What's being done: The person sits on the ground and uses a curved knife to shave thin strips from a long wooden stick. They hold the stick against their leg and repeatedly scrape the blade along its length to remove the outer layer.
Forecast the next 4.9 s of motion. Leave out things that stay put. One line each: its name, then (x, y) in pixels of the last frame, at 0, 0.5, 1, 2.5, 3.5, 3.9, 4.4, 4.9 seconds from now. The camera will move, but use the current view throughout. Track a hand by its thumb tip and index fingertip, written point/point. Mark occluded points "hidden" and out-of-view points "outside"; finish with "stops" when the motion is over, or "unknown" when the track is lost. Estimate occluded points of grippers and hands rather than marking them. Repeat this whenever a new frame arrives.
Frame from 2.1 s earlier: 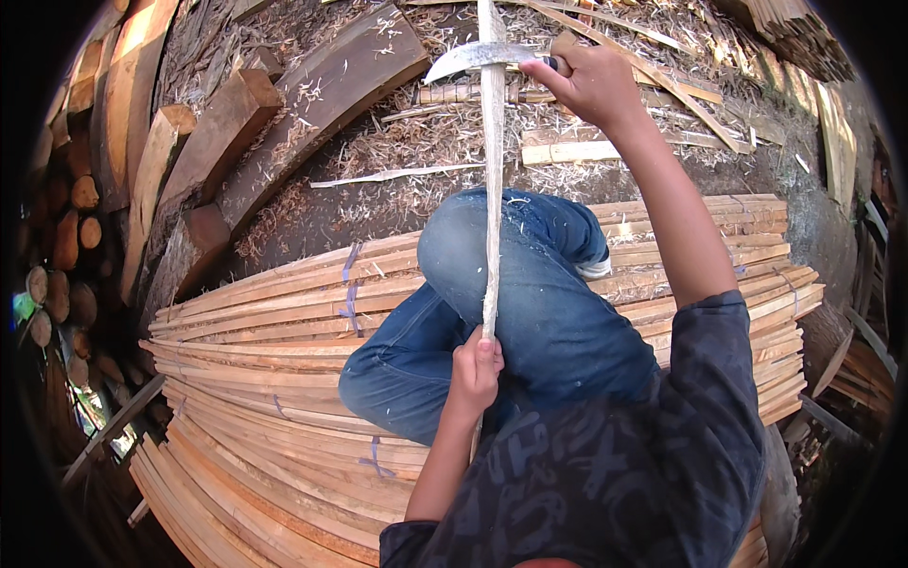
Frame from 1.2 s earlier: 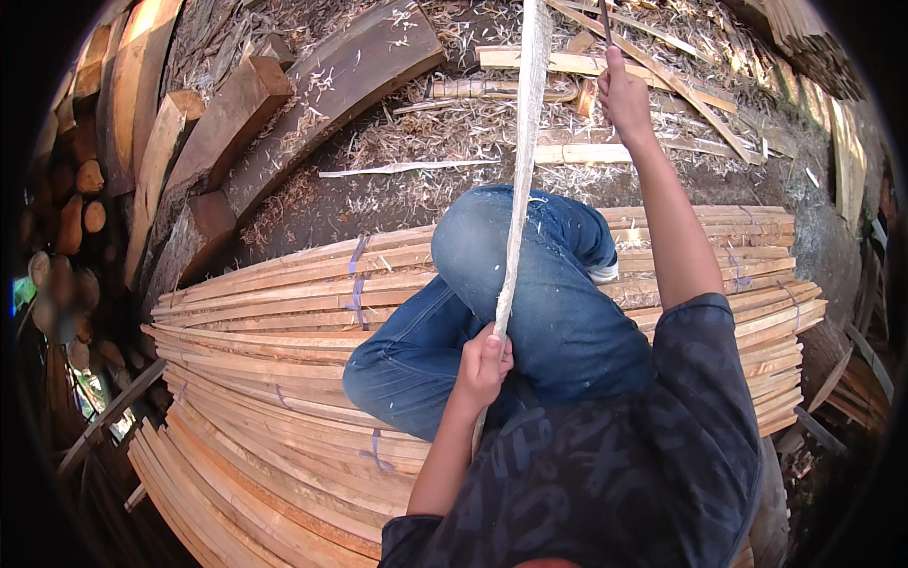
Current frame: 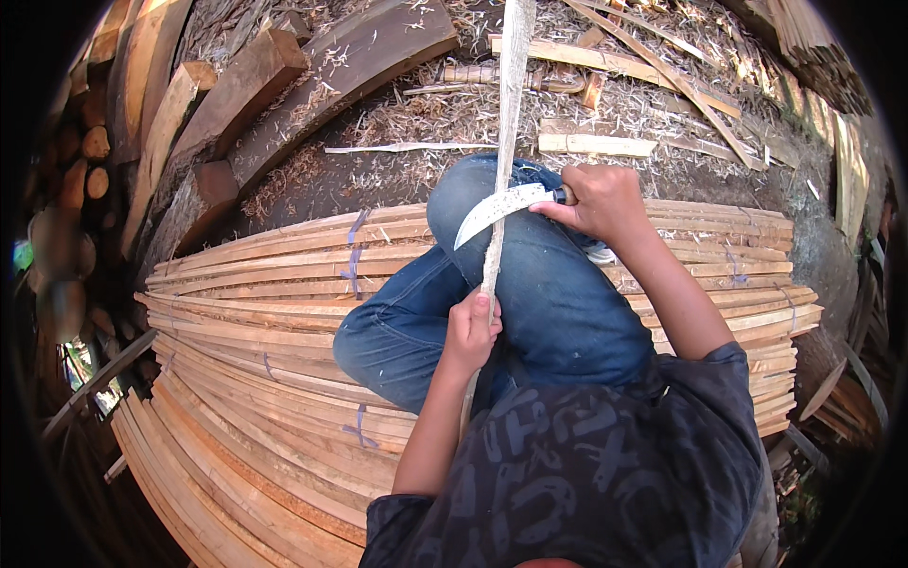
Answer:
curved knife with dark handle: (522, 197) (528, 132) (621, 53) (513, 110) (527, 195) (532, 181) (517, 222) (524, 187)
left hand: (480, 289)/(497, 313) (479, 289)/(494, 315) (479, 287)/(496, 312) (482, 287)/(495, 313) (484, 286)/(496, 308) (488, 285)/(497, 306) (484, 284)/(494, 308) (501, 289)/(501, 300)
right hand: (532, 207)/(580, 195) (536, 156)/(581, 154) (622, 77)/(614, 118) (540, 89)/(579, 93) (541, 205)/(586, 183) (537, 190)/(583, 170) (531, 231)/(568, 219) (535, 208)/(567, 200)

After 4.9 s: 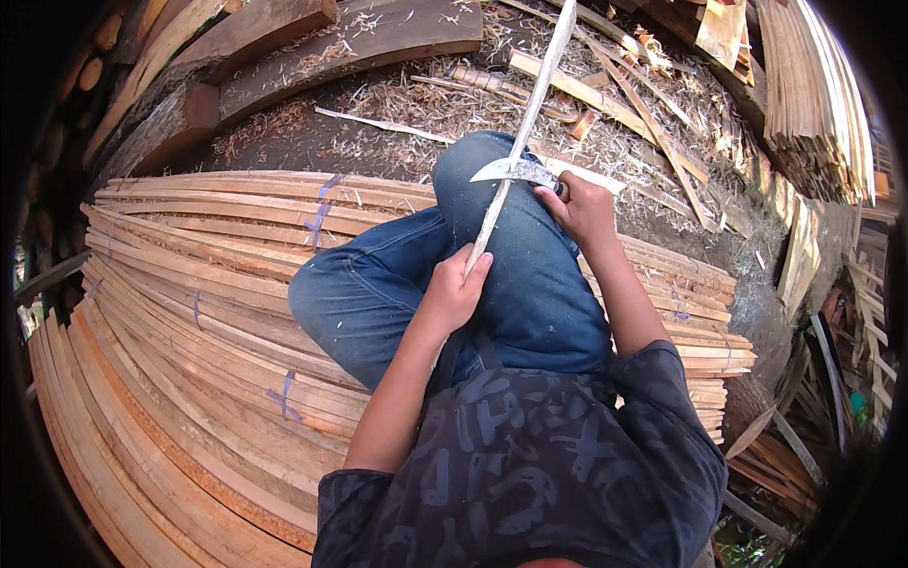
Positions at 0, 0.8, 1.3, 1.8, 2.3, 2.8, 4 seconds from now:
curved knife with dark handle: (528, 170) (540, 172) (596, 114) (557, 154) (548, 186) (562, 167) (657, 91)
long pale wooden stick: (514, 159) (510, 182) (506, 190) (510, 190) (514, 200) (517, 198) (523, 193)
right hand: (534, 190)/(562, 192) (550, 226)/(555, 211) (583, 178)/(588, 165) (580, 201)/(585, 180) (573, 224)/(577, 204) (598, 196)/(603, 175) (665, 128)/(673, 122)

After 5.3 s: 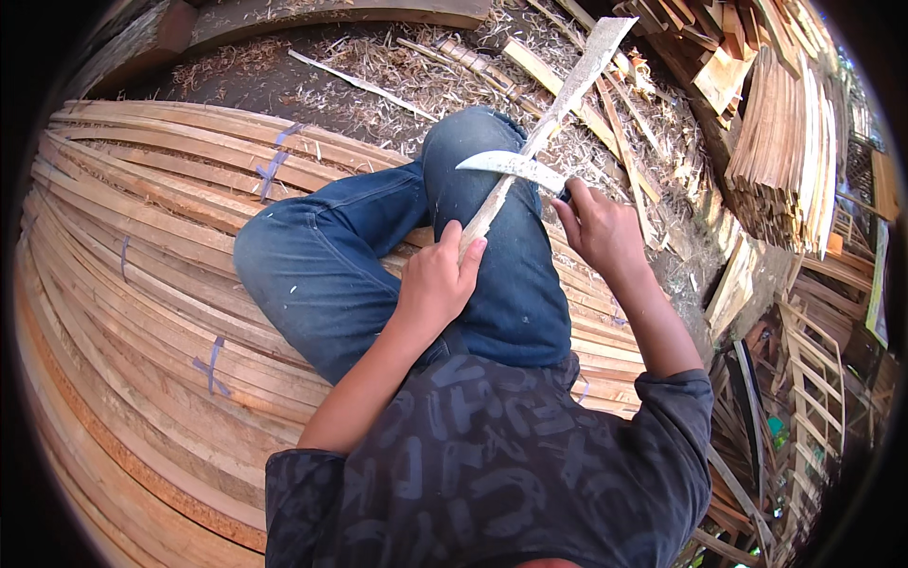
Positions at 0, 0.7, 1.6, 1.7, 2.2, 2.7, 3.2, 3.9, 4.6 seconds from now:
curved knife with dark handle: (531, 169) (535, 158) (576, 123) (575, 119) (575, 117) (522, 153) (532, 153) (607, 108) (594, 171)
right hand: (559, 196)/(580, 192) (577, 175)/(602, 175) (581, 151)/(595, 175) (579, 154)/(589, 180) (581, 164)/(603, 171) (572, 167)/(598, 165) (566, 182)/(588, 182) (603, 150)/(619, 155) (582, 191)/(572, 203)

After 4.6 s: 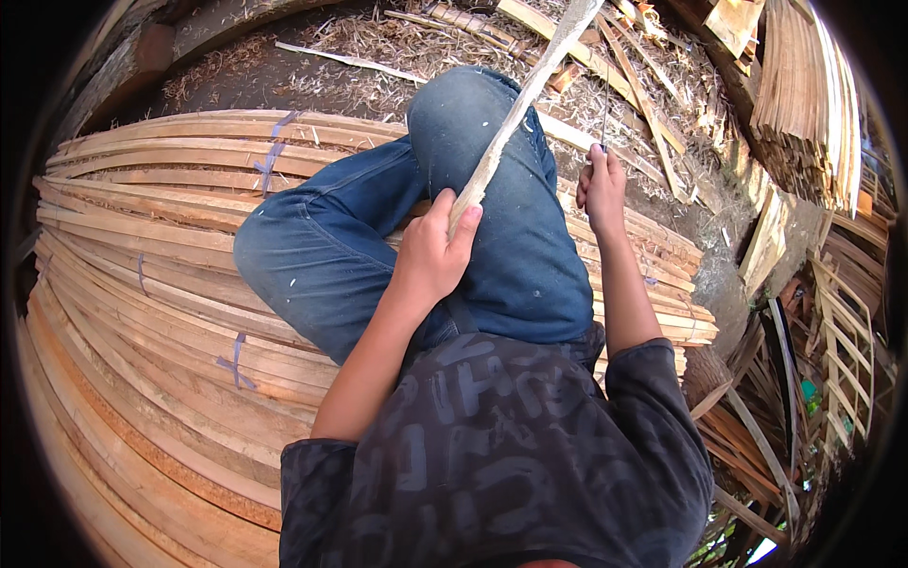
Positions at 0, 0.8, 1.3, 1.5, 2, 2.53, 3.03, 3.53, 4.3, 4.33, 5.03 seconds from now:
curved knife with dark handle: (604, 122) (532, 125) (563, 93) (552, 102) (521, 126) (663, 50) (605, 111) (671, 48) (564, 73) (562, 74) (533, 107)
right hand: (594, 145)/(584, 159) (547, 161)/(561, 167) (585, 114)/(608, 109) (570, 136)/(594, 133) (562, 135)/(587, 133) (665, 78)/(678, 90) (596, 138)/(576, 146) (675, 70)/(681, 78) (584, 96)/(610, 96) (584, 97)/(610, 99) (565, 149)/(577, 132)

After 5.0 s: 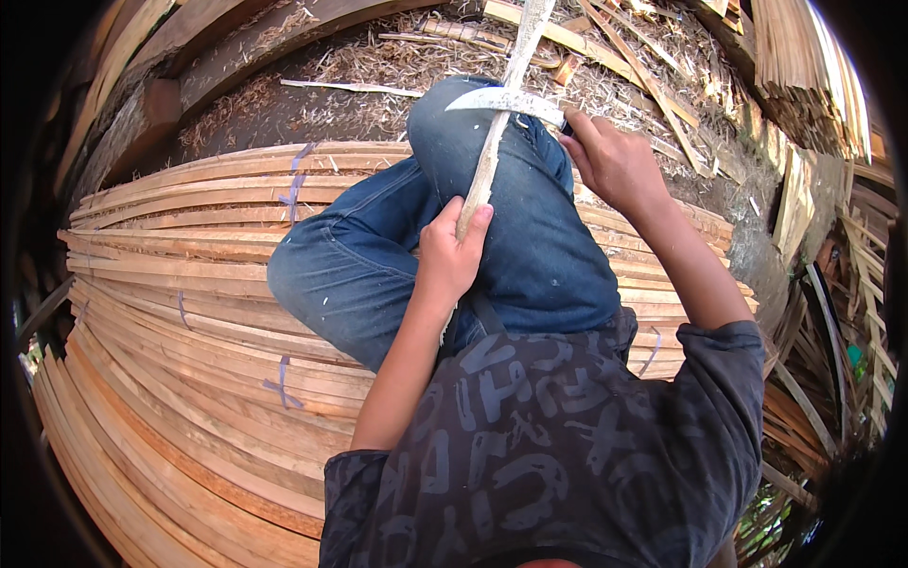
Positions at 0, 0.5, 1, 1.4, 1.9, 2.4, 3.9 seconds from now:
curved knife with dark handle: (525, 104) (596, 24) (529, 91) (576, 44) (524, 93) (575, 23) (530, 83)
left hand: (485, 205)/(469, 231) (487, 208)/(472, 231) (480, 208)/(469, 231) (486, 204)/(474, 228) (483, 203)/(471, 227) (483, 206)/(474, 228) (477, 227)/(467, 242)
right hand: (564, 138)/(572, 120) (615, 60)/(625, 54) (568, 123)/(577, 108) (603, 77)/(614, 71) (565, 114)/(579, 102) (591, 52)/(603, 44) (553, 115)/(571, 120)

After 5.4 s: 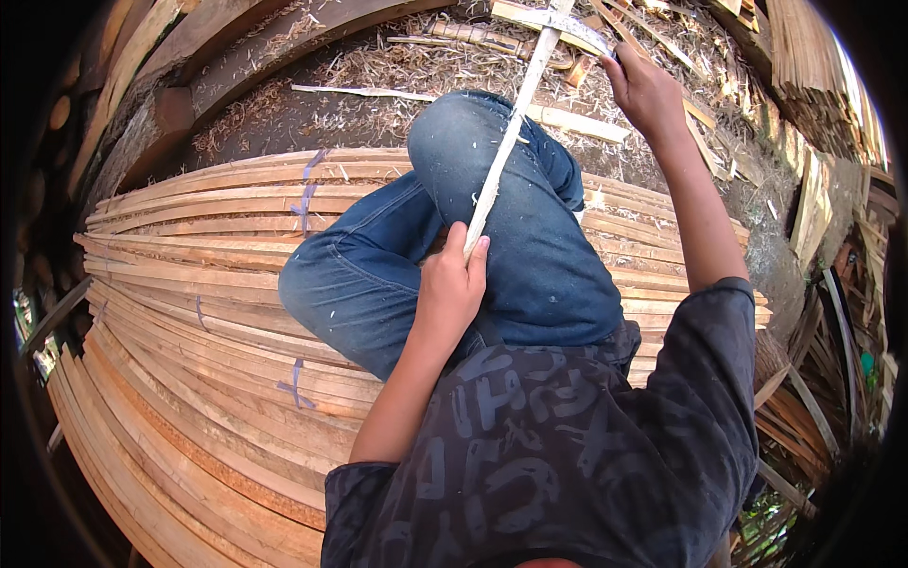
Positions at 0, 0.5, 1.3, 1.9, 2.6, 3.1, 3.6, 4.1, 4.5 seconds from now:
curved knife with dark handle: (582, 31) (531, 83) (596, 75) (554, 93) (580, 41) (610, 1) (544, 26) (537, 63) (521, 1)
long pale wooden stick: (497, 170) (493, 176) (491, 175) (484, 170) (473, 154) (472, 152) (471, 153) (479, 149) (470, 148)
left hand: (483, 241)/(468, 251) (481, 242)/(466, 250) (483, 242)/(479, 252) (465, 229)/(475, 241) (438, 219)/(449, 257) (438, 218)/(446, 260) stops
right hand: (600, 58)/(619, 62) (562, 104)/(587, 101) (592, 105)/(604, 124) (546, 119)/(559, 139) (593, 73)/(598, 71) (619, 31)/(631, 39) (582, 53)/(596, 54) (581, 86)/(590, 85) (559, 24)/(573, 20)

